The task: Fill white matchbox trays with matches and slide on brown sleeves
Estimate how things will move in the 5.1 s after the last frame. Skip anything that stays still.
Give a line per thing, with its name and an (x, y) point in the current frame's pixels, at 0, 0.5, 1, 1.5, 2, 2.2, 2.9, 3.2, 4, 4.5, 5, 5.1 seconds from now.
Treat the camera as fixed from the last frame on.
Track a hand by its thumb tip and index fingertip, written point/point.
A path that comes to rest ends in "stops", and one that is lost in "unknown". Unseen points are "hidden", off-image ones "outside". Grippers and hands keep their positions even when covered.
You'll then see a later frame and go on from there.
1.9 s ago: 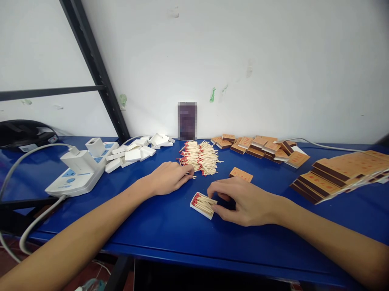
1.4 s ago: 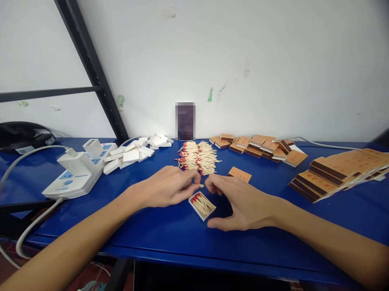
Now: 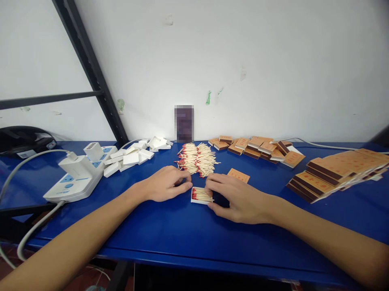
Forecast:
white matchbox tray: (202, 196) (201, 196) (202, 197) (202, 197) (202, 197) (202, 197) (202, 197) (202, 197) (202, 197) (202, 197) (201, 221) (198, 222)
small bunch of red-tipped matches: hidden hidden hidden hidden hidden hidden hidden (180, 165) (175, 185) (175, 185) (181, 184) (184, 186)
left hand: (193, 186)/(186, 190) (196, 202)/(188, 194) (179, 163)/(174, 171) (184, 166)/(186, 162) (183, 171)/(188, 163) (180, 169)/(178, 156) (182, 167)/(179, 166) (179, 168)/(175, 169) (177, 176)/(173, 175) (172, 170)/(168, 172) (180, 189)/(176, 189) (180, 190)/(179, 191)
right hand: (212, 204)/(214, 203) (208, 197)/(209, 203) (209, 175)/(212, 174) (204, 174)/(208, 174) (205, 174)/(209, 176) (206, 175)/(209, 176) (206, 175)/(208, 178) (207, 175)/(208, 177) (207, 177)/(208, 179) (205, 209)/(195, 194) (206, 230)/(191, 213) (202, 234)/(189, 212)

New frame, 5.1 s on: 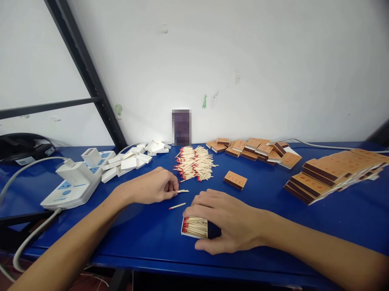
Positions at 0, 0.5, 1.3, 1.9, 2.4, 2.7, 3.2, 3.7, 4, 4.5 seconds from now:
white matchbox tray: (195, 227) (193, 227) (193, 227) (193, 225) (196, 214) stops
red-tipped match: (177, 206) (177, 206) (185, 200) hidden hidden hidden hidden hidden hidden hidden
left hand: (177, 194)/(177, 196) (189, 187)/(188, 193) (183, 167)/(177, 178) (197, 191)/(176, 197) (185, 175)/(206, 185) (186, 184)/(201, 193) (184, 196)/(175, 206) (184, 186)/(182, 184) (184, 187)/(183, 189) (185, 187)/(183, 189)
right hand: (199, 239)/(186, 217) (187, 205)/(184, 206) (193, 196)/(195, 201) (202, 232)/(200, 221) (203, 193)/(204, 182) (210, 184)/(203, 184) (210, 186)/(205, 189) (205, 210)/(203, 212) (205, 191)/(200, 190) (203, 191)/(204, 195)

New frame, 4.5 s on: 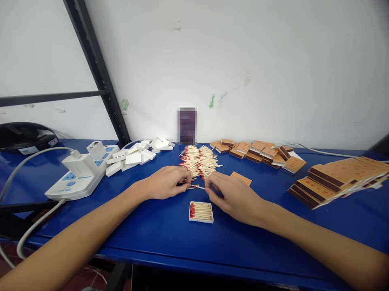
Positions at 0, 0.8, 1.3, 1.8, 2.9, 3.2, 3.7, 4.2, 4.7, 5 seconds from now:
small bunch of red-tipped matches: (196, 187) (198, 196) hidden hidden hidden hidden hidden hidden hidden hidden
red-tipped match: hidden hidden hidden hidden hidden hidden (190, 187) (205, 185) (211, 187) hidden
left hand: (190, 185)/(188, 187) (199, 196)/(190, 198) (193, 190)/(188, 191) (211, 178)/(205, 186) (184, 183)/(182, 183) (180, 184)/(180, 186) (183, 188)/(182, 188) (202, 185)/(197, 190) (200, 195)/(194, 191) (196, 223)/(191, 201)
right hand: (209, 189)/(209, 194) (209, 197)/(208, 202) (213, 205)/(218, 208) (207, 183)/(206, 179) (206, 201)/(200, 205) (209, 206)/(207, 208) (205, 212)/(206, 218) (206, 184)/(203, 184) (211, 187)/(212, 187) (203, 209)/(199, 208)

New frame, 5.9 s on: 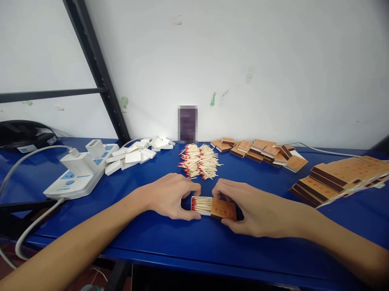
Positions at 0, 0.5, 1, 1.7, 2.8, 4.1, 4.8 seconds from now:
brown matchbox sleeve: (224, 209) (224, 207) (214, 208) (339, 175) hidden hidden hidden
white matchbox tray: hidden hidden hidden hidden (172, 164) (187, 207) (187, 207)
brown matchbox sleeve: (296, 163) (296, 163) (296, 163) (296, 163) (297, 164) (240, 174) (240, 174)
left hand: (200, 219)/(192, 202) (203, 225)/(198, 205) (211, 232)/(207, 199) (166, 150)/(161, 147) (181, 153)/(179, 157) unknown
right hand: (229, 222)/(225, 210) (229, 217)/(223, 205) (218, 219)/(206, 207) (333, 181)/(326, 175) (271, 156)/(271, 148) (201, 174)/(198, 175) (210, 184)/(209, 186)

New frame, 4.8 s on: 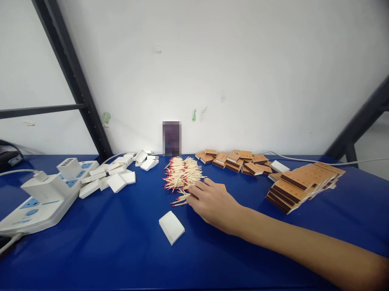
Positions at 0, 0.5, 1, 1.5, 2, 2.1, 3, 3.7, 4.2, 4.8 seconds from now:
white matchbox tray: (171, 227) (175, 228) (182, 231) stops
right hand: (194, 200)/(194, 202) (190, 201)/(192, 202) (195, 197)/(193, 195) (197, 202)/(192, 194) (199, 201)/(195, 194) (200, 201)/(195, 193) (197, 205)/(196, 203) (191, 207)/(191, 207) (195, 209)/(198, 212) (193, 207)/(196, 211)

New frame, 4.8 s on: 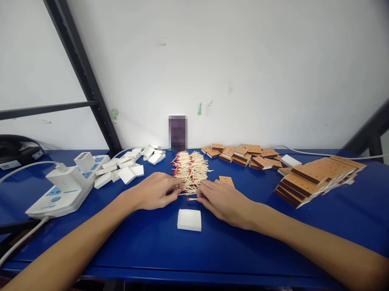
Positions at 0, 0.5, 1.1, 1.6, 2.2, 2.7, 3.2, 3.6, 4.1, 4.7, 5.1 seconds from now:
red-tipped match: (192, 199) (188, 216) (188, 216) hidden hidden hidden hidden hidden hidden hidden hidden
red-tipped match: hidden hidden (194, 199) (191, 208) hidden hidden hidden hidden hidden hidden hidden
red-tipped match: hidden hidden (188, 200) (188, 198) (188, 197) (191, 216) hidden hidden hidden hidden hidden
red-tipped match: hidden hidden hidden hidden hidden hidden hidden (191, 195) (199, 204) hidden hidden
left hand: (179, 191)/(178, 195) (185, 197)/(182, 198) (178, 199)/(178, 203) (178, 200)/(177, 202) (181, 197)/(177, 199) (186, 217)/(181, 219) (178, 192)/(177, 193) (179, 194)/(177, 195) (179, 193)/(176, 196) (176, 194)/(175, 195) (177, 196)/(174, 201)
right hand: (199, 198)/(201, 202) (200, 198)/(199, 202) (204, 201)/(205, 205) (202, 211)/(203, 213) (197, 232)/(193, 214) (207, 193)/(207, 197) (199, 193)/(198, 195) (201, 196)/(200, 199) (211, 205)/(213, 210) (202, 213)/(203, 218) (202, 199)/(199, 200)

